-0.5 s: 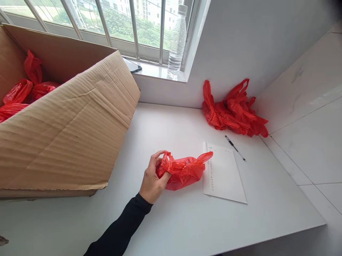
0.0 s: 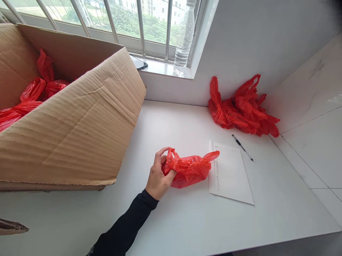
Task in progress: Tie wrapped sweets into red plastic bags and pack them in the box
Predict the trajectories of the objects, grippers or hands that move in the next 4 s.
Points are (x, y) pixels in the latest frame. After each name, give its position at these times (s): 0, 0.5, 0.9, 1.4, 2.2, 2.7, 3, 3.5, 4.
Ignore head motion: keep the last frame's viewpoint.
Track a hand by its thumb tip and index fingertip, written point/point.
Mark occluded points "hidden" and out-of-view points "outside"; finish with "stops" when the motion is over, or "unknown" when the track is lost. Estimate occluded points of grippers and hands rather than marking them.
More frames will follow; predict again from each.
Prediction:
red plastic bag of sweets: (187, 171) (188, 171) (188, 171) (185, 172) (180, 171) (185, 173) (187, 181) (174, 186) (165, 188)
left hand: (175, 167)/(171, 150) (177, 168)/(171, 147) (178, 167)/(171, 148) (173, 169)/(174, 155) (163, 159)/(165, 160) (166, 161)/(168, 165) (172, 191)/(169, 164) (162, 182)/(158, 174) (141, 177)/(149, 157)

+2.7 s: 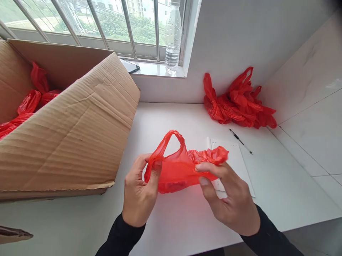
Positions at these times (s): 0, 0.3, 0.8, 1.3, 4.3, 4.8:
red plastic bag of sweets: (179, 171) (183, 178) (171, 185) (163, 187) (165, 195) (168, 201)
left hand: (160, 161)/(163, 165) (168, 189)/(163, 164) (157, 181)/(154, 174) (136, 179)/(145, 158) unknown
right hand: (206, 179)/(199, 168) (191, 186)/(184, 187) (189, 175)/(187, 169) (182, 180)/(181, 177) (187, 175)/(180, 180) unknown

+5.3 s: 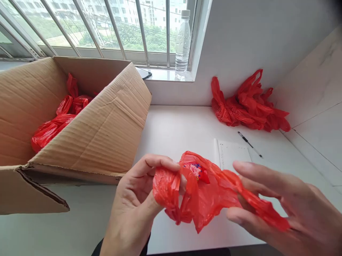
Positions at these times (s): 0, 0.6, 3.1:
red plastic bag of sweets: (200, 189) (198, 189) (164, 208)
left hand: (180, 183)/(179, 174) (162, 185)/(161, 174) (190, 165)/(194, 170)
right hand: (237, 206)/(233, 170) (240, 177)/(235, 166) (196, 172)/(189, 167)

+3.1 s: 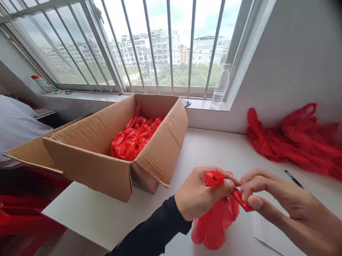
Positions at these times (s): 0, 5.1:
red plastic bag of sweets: (215, 217) (114, 153)
left hand: (243, 185)/(243, 192) (126, 153)/(125, 153)

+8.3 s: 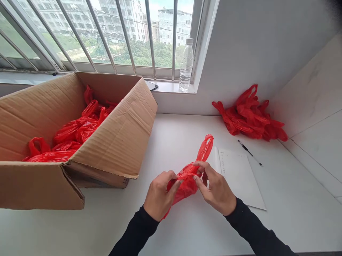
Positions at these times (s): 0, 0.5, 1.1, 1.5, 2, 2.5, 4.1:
red plastic bag of sweets: (184, 182) (185, 180) (187, 181) (186, 177) (183, 180) (183, 186) (189, 190)
left hand: (180, 180)/(178, 186) (178, 181)/(180, 173) (179, 183)/(180, 182) (168, 171)/(170, 172) (166, 180)/(170, 174) (172, 190)/(166, 191) (186, 166)/(191, 179)
right hand: (197, 177)/(194, 167) (196, 180)/(195, 172) (201, 177)/(203, 179) (222, 167)/(218, 166) (232, 198)/(235, 194) (196, 194)/(202, 210) (200, 183)/(202, 186)

